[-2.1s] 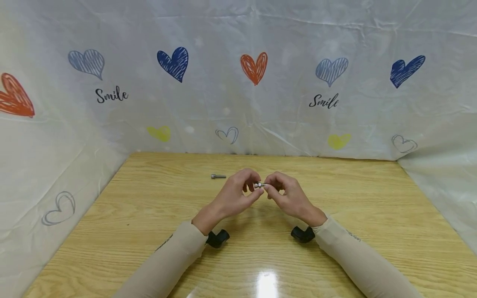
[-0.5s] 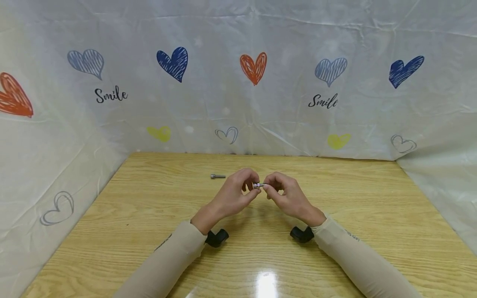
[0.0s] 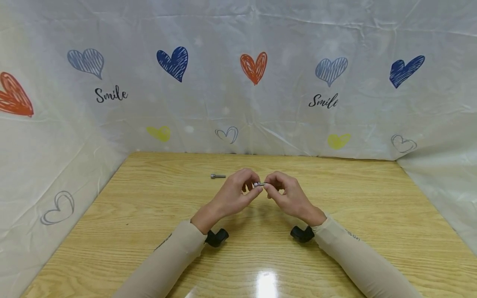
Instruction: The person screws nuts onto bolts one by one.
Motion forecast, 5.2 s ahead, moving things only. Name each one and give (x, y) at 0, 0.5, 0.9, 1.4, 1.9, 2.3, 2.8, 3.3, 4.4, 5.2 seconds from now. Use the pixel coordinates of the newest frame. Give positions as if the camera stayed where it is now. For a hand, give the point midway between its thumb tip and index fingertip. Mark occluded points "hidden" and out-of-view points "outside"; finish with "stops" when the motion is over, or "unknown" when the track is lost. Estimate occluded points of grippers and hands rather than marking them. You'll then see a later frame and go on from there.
silver socket-head bolt: (260, 185) (261, 184) (260, 185) (261, 184) (260, 184) (260, 185) (260, 185) (260, 185) (259, 185) (245, 180)
small silver hex nut: (258, 185) (259, 184) (258, 185) (259, 184) (257, 184) (257, 185) (256, 185) (256, 185) (255, 185) (242, 180)
left hand: (247, 185) (248, 186) (246, 185) (247, 185) (247, 186) (246, 185) (246, 185) (245, 185) (243, 186) (229, 180)
right hand: (250, 185) (250, 185) (250, 185) (250, 185) (250, 185) (250, 185) (250, 185) (250, 185) (248, 186) (234, 180)

